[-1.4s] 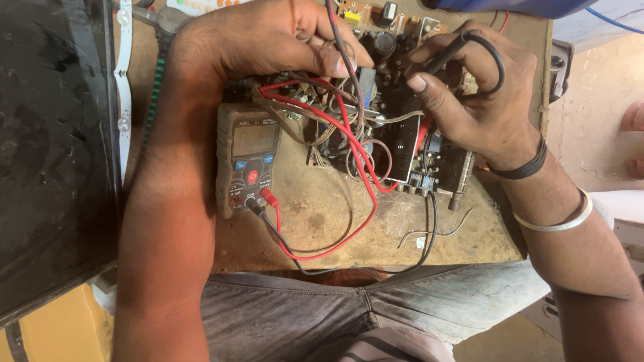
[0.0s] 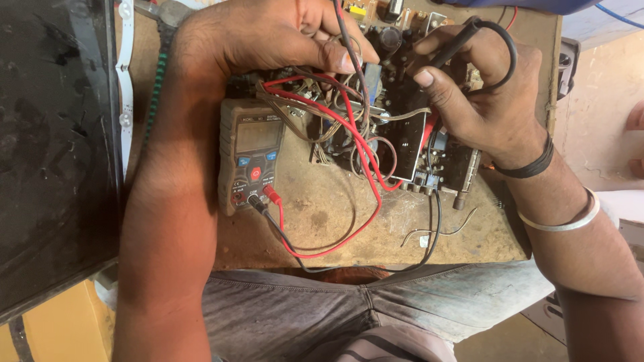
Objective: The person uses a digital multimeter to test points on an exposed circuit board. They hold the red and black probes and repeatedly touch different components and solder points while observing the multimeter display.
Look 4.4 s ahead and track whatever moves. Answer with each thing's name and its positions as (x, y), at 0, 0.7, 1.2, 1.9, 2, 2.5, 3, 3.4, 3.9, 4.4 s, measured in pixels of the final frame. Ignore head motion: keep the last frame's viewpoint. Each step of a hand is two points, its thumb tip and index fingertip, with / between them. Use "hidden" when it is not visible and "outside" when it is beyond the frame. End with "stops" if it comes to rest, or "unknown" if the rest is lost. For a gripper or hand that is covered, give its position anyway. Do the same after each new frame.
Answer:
black multimeter probe: (449, 49) (450, 49) (451, 52) (541, 49) (539, 48) (524, 49) (525, 51) (546, 66) (531, 64) (509, 80)
right hand: (422, 71)/(434, 49) (423, 72)/(437, 53) (421, 75)/(434, 54) (520, 54)/(542, 25) (514, 50)/(531, 29) (496, 52)/(514, 32) (497, 53)/(518, 34) (528, 74)/(537, 48) (519, 70)/(582, 24) (514, 74)/(521, 58)

